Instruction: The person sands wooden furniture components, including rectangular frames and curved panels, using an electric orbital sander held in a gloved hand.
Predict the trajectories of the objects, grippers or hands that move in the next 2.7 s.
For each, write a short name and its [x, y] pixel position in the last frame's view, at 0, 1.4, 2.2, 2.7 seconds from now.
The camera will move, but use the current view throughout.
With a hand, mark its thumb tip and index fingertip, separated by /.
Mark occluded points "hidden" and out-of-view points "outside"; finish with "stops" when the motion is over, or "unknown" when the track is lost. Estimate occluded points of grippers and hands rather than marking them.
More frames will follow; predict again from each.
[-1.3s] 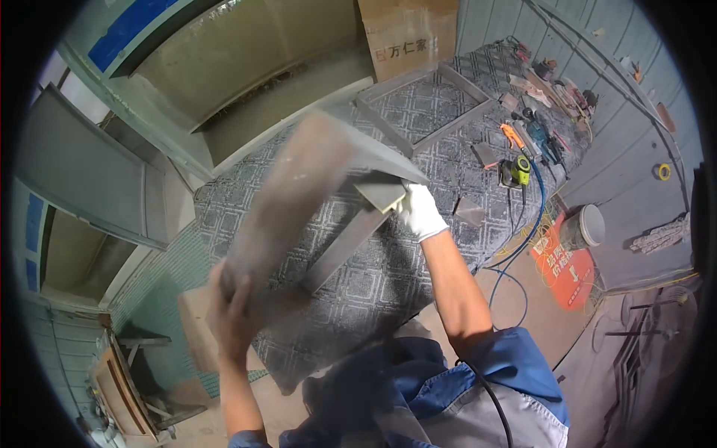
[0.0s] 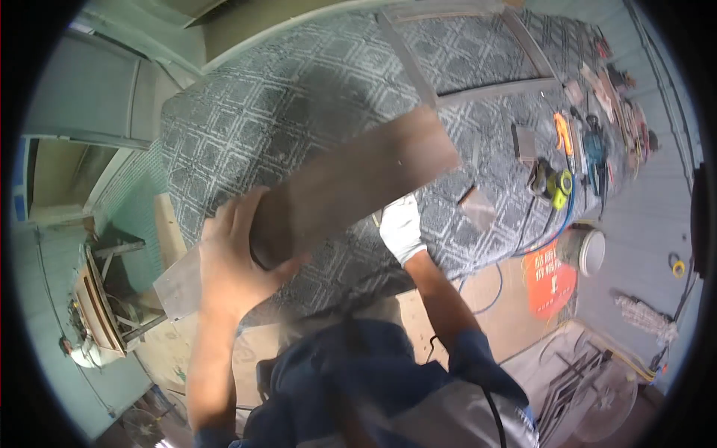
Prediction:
wide-sided brown wooden frame: [342, 190] [261, 237] [215, 243] [237, 236]
small sanding sponge: [381, 214] [278, 246] [289, 238] [334, 217]
left hand: [287, 258]/[253, 187] [189, 246]/[190, 240] [179, 228]/[174, 243] [183, 231]/[183, 236]
right hand: [383, 191]/[388, 177] [276, 253]/[269, 231] [270, 258]/[267, 241] [315, 237]/[308, 215]

